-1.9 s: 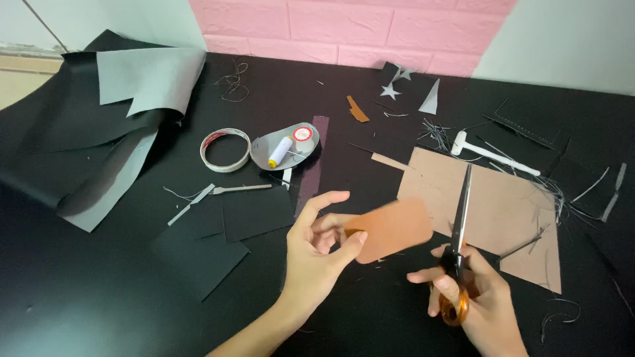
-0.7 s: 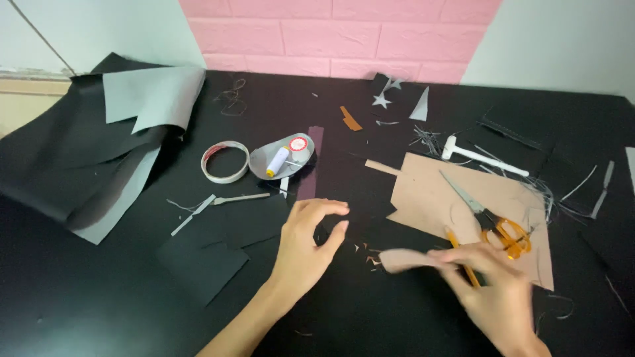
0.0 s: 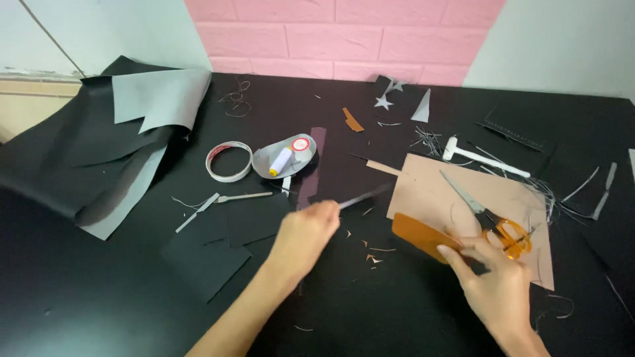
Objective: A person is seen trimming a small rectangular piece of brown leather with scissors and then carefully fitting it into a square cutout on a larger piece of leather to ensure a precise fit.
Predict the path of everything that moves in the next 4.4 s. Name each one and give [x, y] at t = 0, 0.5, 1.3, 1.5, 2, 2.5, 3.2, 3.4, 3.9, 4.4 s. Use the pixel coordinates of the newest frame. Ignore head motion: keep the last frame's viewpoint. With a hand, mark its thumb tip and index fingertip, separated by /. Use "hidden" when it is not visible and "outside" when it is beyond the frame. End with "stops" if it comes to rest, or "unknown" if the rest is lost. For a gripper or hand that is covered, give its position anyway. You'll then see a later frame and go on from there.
rounded brown leather piece: [427, 238] [387, 237] [456, 237] [481, 217] [449, 237] [461, 232] [447, 242] [445, 245] [416, 256] [412, 256]
notched black leather panel: [352, 201] [353, 182] [388, 236] [380, 242] [375, 245] stops
black leather rectangle with grey backing: [255, 218] [255, 218] [255, 218] [255, 218] [255, 218] [255, 218] [255, 218] [255, 218] [373, 215] [411, 239]
left hand: [331, 218]/[331, 218] [316, 202]/[323, 185] [354, 263]/[372, 249] [347, 284]/[364, 257] [337, 257]/[337, 240] [250, 226]/[235, 209] [246, 218]/[228, 208] [246, 226]/[225, 203] [351, 219]/[359, 205] [391, 249]/[391, 239]
right hand: [446, 256]/[453, 241] [407, 253]/[409, 248] [479, 248]/[486, 243] [502, 230]/[516, 231] [470, 246]/[486, 247] [480, 246]/[481, 236] [468, 252]/[475, 268] [464, 253]/[474, 271] [439, 261]/[449, 266] [430, 260]/[439, 254]

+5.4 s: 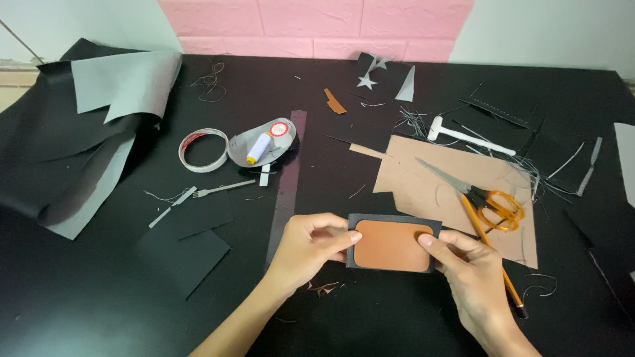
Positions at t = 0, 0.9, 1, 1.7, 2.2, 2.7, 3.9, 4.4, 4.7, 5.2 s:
rounded brown leather piece: [393, 246] [385, 262] stops
black leather rectangle with grey backing: [394, 241] [386, 259] stops
left hand: [358, 235]/[357, 235] [354, 253]/[344, 251] [357, 251]/[347, 242] [339, 251]/[345, 235] [352, 278]/[346, 270] [352, 277]/[350, 253] [351, 277]/[350, 253] [352, 277]/[350, 252] [351, 278]/[350, 252] [349, 271]/[347, 256]
right hand: [424, 238]/[430, 253] [413, 258]/[416, 249] [413, 260]/[417, 251] [411, 259]/[421, 227] [410, 289]/[407, 250] [414, 289]/[411, 241] [416, 289]/[407, 250] [416, 288]/[408, 251] [415, 291]/[407, 250] [428, 284]/[417, 266]

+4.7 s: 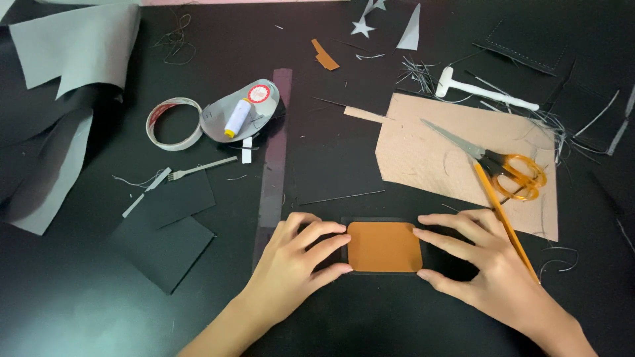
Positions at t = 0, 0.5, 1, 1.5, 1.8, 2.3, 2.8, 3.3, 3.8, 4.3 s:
rounded brown leather piece: [384, 247] [384, 247] [384, 247] [383, 250] [384, 248] [469, 194] stops
black leather rectangle with grey backing: [384, 246] [384, 246] [384, 246] [384, 246] [383, 246] [378, 231] [371, 242] [389, 246] [383, 248] [384, 256]
left hand: [349, 266]/[347, 238] [346, 260]/[343, 245] [342, 260]/[342, 245] [349, 276]/[347, 248] [349, 276]/[352, 250] [333, 253]/[342, 242] [333, 239]/[341, 244] [355, 271]/[345, 210] [350, 246]/[356, 229] [360, 266]/[363, 236]
right hand: [420, 276]/[411, 233] [436, 269]/[423, 250] [422, 274]/[418, 230] [410, 287]/[400, 236] [421, 274]/[405, 254] [508, 209]/[521, 178] [435, 258]/[425, 206] [430, 259]/[416, 241] [419, 263]/[418, 267] [421, 265]/[418, 268]

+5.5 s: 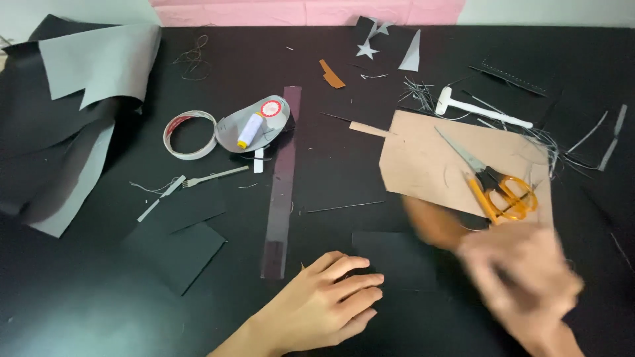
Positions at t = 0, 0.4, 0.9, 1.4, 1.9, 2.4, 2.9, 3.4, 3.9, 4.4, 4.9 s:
rounded brown leather piece: [437, 222] [392, 259] [391, 262] [393, 263] [395, 273] [392, 264] [392, 267] [392, 268] [390, 268] stops
left hand: [376, 310]/[374, 297] [363, 299]/[361, 294] [355, 289]/[362, 278] [357, 288]/[363, 276] [361, 271]/[364, 253] [357, 262]/[363, 262] [355, 260]/[361, 248] [354, 258]/[359, 257] [353, 257]/[357, 260] [353, 257]/[355, 258] [358, 262]/[353, 267]
right hand: [468, 248]/[466, 259] [412, 295]/[406, 275] [417, 288]/[414, 273] [418, 269]/[426, 244] [425, 276]/[431, 253] [424, 260]/[440, 285] [424, 262]/[423, 273] [428, 264]/[422, 269] [426, 264]/[420, 273] [427, 259]/[426, 278] [431, 262]/[430, 282]

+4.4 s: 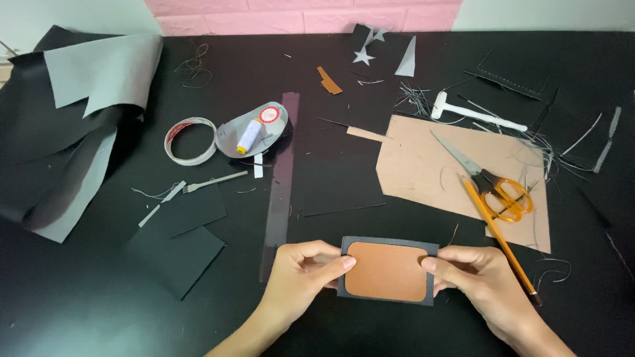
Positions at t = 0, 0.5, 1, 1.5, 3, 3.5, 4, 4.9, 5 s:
rounded brown leather piece: [386, 272] [388, 275] [389, 280] [387, 273] [388, 267] [389, 269] [387, 265] [350, 185] [347, 189]
black leather rectangle with grey backing: [388, 270] [390, 273] [390, 277] [387, 271] [388, 266] [389, 268] [388, 263] [353, 183] [349, 186]
left hand: [350, 260]/[353, 261] [355, 265]/[351, 270] [353, 268]/[350, 273] [352, 261]/[346, 269] [351, 257]/[357, 255] [351, 263]/[348, 268] [354, 270]/[345, 264] [315, 187]/[295, 151] [319, 190]/[297, 154]
right hand: [424, 262]/[424, 281] [429, 265]/[427, 284] [429, 267]/[418, 274] [426, 261]/[417, 272] [426, 258]/[424, 270] [426, 262]/[424, 274] [422, 265]/[433, 280] [379, 179]/[380, 182] [373, 180]/[376, 180]

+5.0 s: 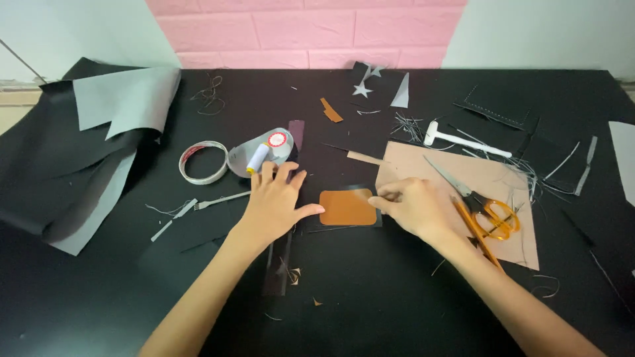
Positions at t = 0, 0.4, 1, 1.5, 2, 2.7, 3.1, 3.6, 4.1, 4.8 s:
rounded brown leather piece: [348, 207] [349, 208] [370, 231] [374, 244] stops
notched black leather panel: [337, 227] [345, 189] [370, 209] [376, 216] stops
black leather rectangle with grey backing: [350, 205] [349, 207] [373, 230] [378, 242] stops
left hand: [322, 208]/[302, 175] [326, 214]/[318, 185] [346, 233]/[348, 210] [345, 243]/[353, 219] [345, 246]/[352, 223] [345, 237]/[310, 241] [344, 234]/[317, 243] [342, 234]/[342, 231] [343, 234]/[320, 245] [345, 236]/[314, 244]
right hand: [372, 199]/[375, 200] [372, 201]/[381, 170] [409, 229]/[404, 227] [410, 244]/[403, 238] [409, 245]/[403, 241] [411, 244]/[404, 246] [417, 240]/[409, 234] [416, 239]/[409, 238] [417, 239]/[410, 234] [417, 239]/[412, 240]

